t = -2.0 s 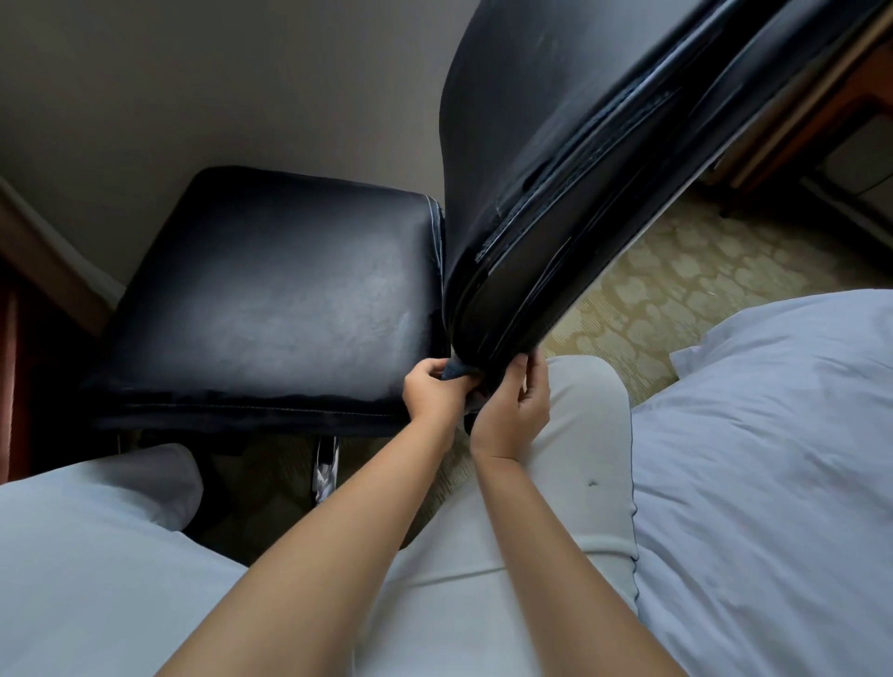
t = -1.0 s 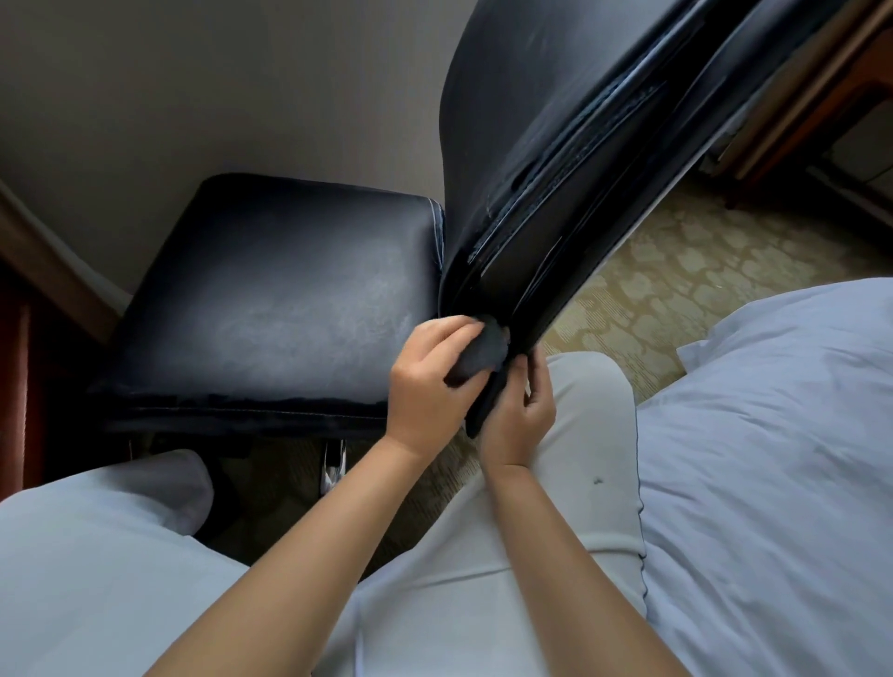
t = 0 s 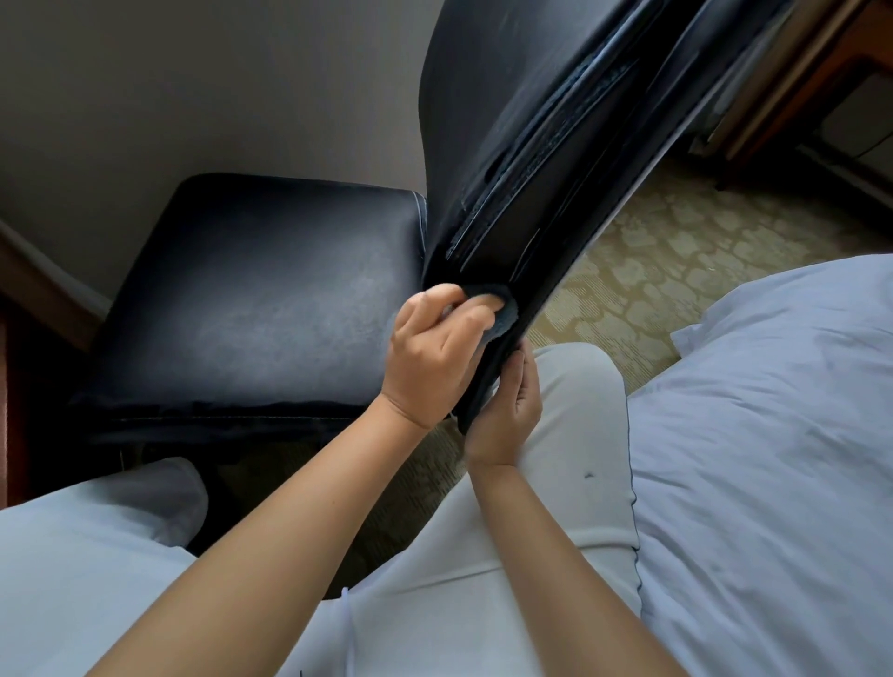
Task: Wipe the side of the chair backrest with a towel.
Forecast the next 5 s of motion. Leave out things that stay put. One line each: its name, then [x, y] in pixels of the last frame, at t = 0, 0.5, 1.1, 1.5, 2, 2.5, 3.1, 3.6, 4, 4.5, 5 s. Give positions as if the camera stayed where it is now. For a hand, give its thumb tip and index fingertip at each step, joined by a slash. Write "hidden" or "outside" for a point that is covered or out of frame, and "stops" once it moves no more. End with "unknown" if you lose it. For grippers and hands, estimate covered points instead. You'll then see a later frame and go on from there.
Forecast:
blue-gray towel: [494, 310] [417, 350] [460, 360] [450, 366] [433, 347] [451, 263] [486, 216] [443, 267] [517, 174] [461, 251] [519, 174]
black leather swivel chair: [459, 226] [457, 227] [454, 230] [452, 231] [452, 227] [452, 208] [459, 163] [453, 203] [452, 201] [448, 192] [455, 184]
left hand: [480, 308]/[489, 309] [412, 354]/[419, 353] [449, 361]/[459, 366] [454, 364]/[455, 381] [438, 349]/[425, 341] [467, 250]/[439, 253] [495, 213]/[480, 172] [459, 258]/[457, 234] [520, 169]/[522, 131] [473, 256]/[471, 223] [523, 176]/[525, 138]
right hand: [517, 353]/[511, 332] [513, 356]/[510, 334] [510, 363]/[498, 342] [516, 359]/[504, 340] [488, 361]/[516, 327] [491, 344]/[532, 308] [489, 338]/[536, 306] [502, 339]/[538, 302] [540, 317]/[564, 278] [551, 285]/[579, 254] [598, 258]/[593, 221]

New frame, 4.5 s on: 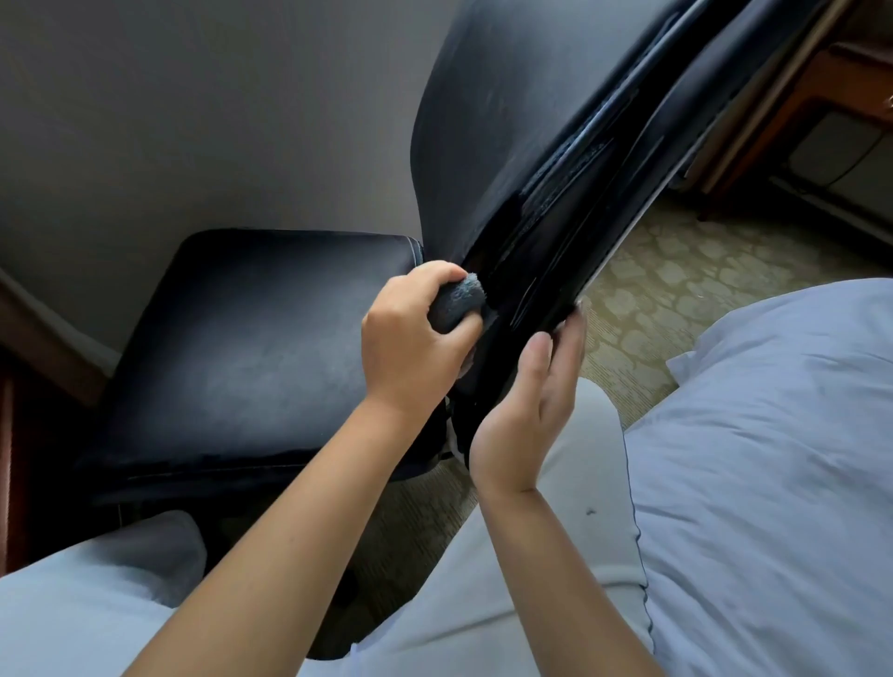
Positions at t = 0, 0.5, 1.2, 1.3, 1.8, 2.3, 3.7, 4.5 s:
blue-gray towel: [459, 303] [510, 235] [500, 251] [494, 257] [520, 204] [532, 172] [511, 190] [557, 145]
black leather swivel chair: [445, 251] [452, 244] [459, 240] [458, 242] [463, 237] [462, 236] [457, 239] [458, 232]
left hand: [471, 308]/[468, 278] [514, 237]/[513, 204] [515, 252]/[507, 235] [508, 261]/[503, 240] [533, 183]/[532, 163] [544, 174]/[546, 143] [533, 186]/[547, 147] [561, 160]/[572, 114]
right hand: [545, 334]/[569, 301] [586, 308]/[580, 272] [597, 285]/[604, 247] [596, 282]/[604, 244] [576, 310]/[592, 263] [558, 304]/[590, 261] [567, 309]/[585, 267] [553, 315]/[582, 268]

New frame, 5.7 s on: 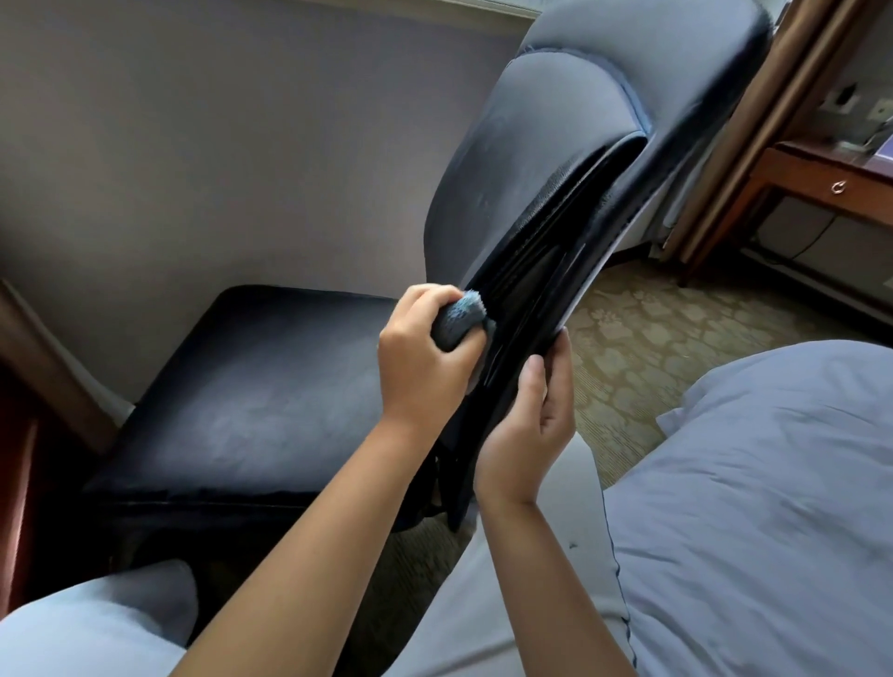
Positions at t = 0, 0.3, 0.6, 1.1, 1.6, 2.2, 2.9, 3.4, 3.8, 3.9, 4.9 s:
blue-gray towel: [462, 321] [436, 366] [442, 374] [508, 330] [492, 399] [543, 287] [506, 304] [490, 318] [475, 359] [478, 351] [470, 373]
black leather swivel chair: [452, 279] [452, 298] [451, 302] [463, 289] [461, 299] [458, 298] [455, 286] [457, 289] [457, 303] stops
left hand: [470, 323]/[467, 310] [450, 369]/[441, 356] [453, 372]/[446, 360] [508, 325]/[500, 316] [499, 369]/[489, 375] [541, 281]/[536, 282] [496, 318]/[509, 311] [503, 352]/[510, 348] [476, 388]/[479, 394] [486, 382]/[483, 387] [480, 406]/[469, 418]
right hand: [539, 366]/[558, 327] [541, 358]/[568, 324] [555, 371]/[564, 335] [562, 369]/[557, 334] [558, 364]/[562, 331] [552, 364]/[557, 330] stops

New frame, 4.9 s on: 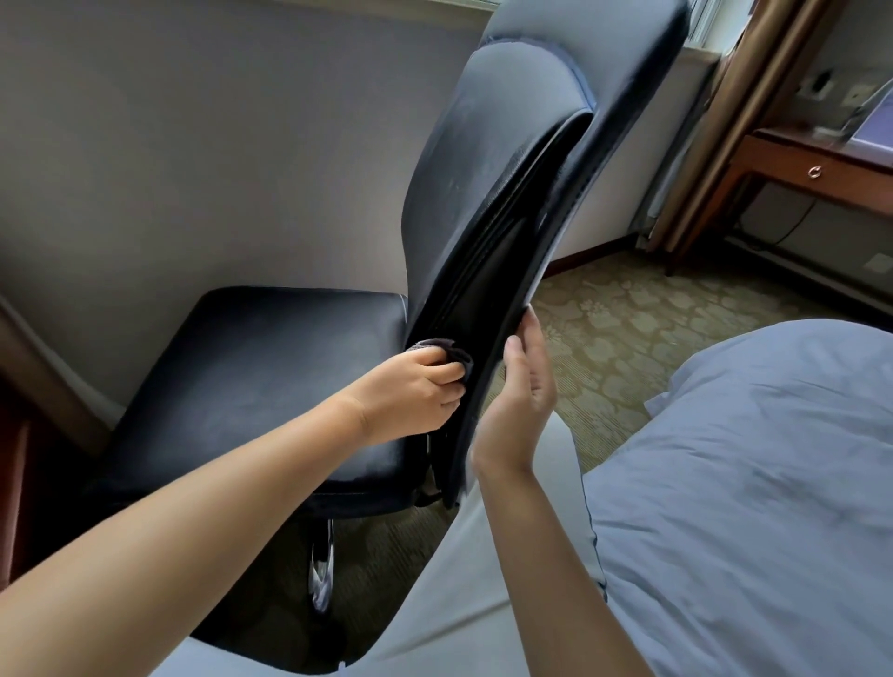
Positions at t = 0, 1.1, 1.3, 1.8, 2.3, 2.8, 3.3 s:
blue-gray towel: [446, 355] [528, 213] [534, 220] [470, 356] [447, 362] [465, 347] [450, 374]
left hand: [456, 385]/[447, 399] [519, 178]/[527, 164] [532, 197]/[540, 194] [467, 348]/[472, 341] [448, 365]/[437, 348] [462, 347]/[455, 339] [453, 367]/[444, 366]
right hand: [513, 343]/[528, 309] [528, 329]/[529, 301] [522, 331]/[525, 302] [527, 336]/[525, 303] [518, 343]/[524, 308] stops

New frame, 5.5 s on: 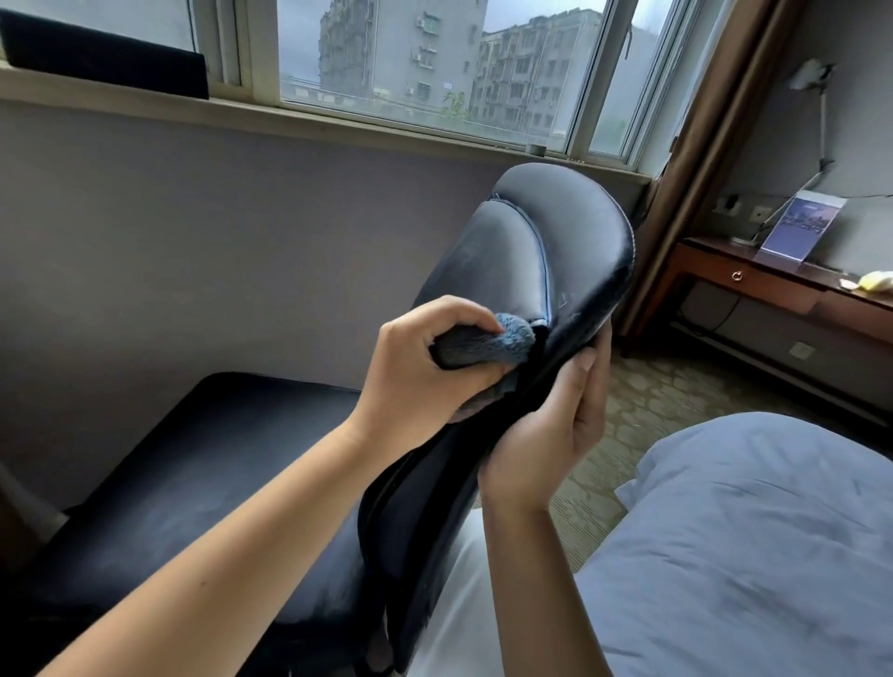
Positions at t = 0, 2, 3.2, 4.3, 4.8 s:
blue-gray towel: [488, 349] [553, 248] [555, 259] [550, 237] [550, 242]
black leather swivel chair: [423, 419] [443, 343] [444, 338] [451, 328] [450, 324]
left hand: [505, 368]/[501, 336] [560, 257]/[571, 238] [545, 274]/[570, 249] [548, 247]/[569, 228] [545, 255]/[565, 234]
right hand: [586, 357]/[604, 316] [613, 297]/[610, 269] [616, 296]/[613, 269] [610, 286]/[595, 271] [611, 278]/[595, 264]

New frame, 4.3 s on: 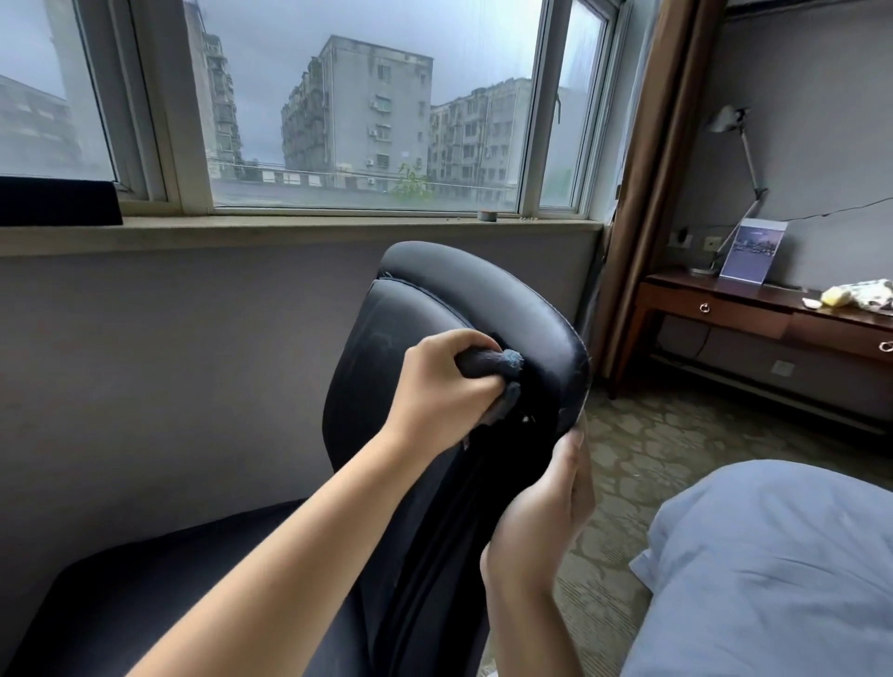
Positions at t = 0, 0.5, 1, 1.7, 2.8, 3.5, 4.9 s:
blue-gray towel: [493, 371] [494, 377] [476, 328] [439, 312] [441, 296] [440, 303] [427, 299]
black leather swivel chair: [384, 505] [384, 496] [394, 464] [378, 435] [365, 411] [370, 407] [353, 406]
left hand: [492, 380]/[512, 362] [491, 389]/[508, 369] [475, 332]/[487, 318] [441, 317]/[446, 304] [437, 303]/[449, 289] [428, 304]/[451, 298] [411, 303]/[431, 294]
right hand: [572, 432]/[553, 399] [572, 417]/[552, 388] [557, 369]/[547, 337] [468, 369]/[487, 337] [455, 342]/[461, 312] [458, 342]/[457, 322] [451, 332]/[444, 330]

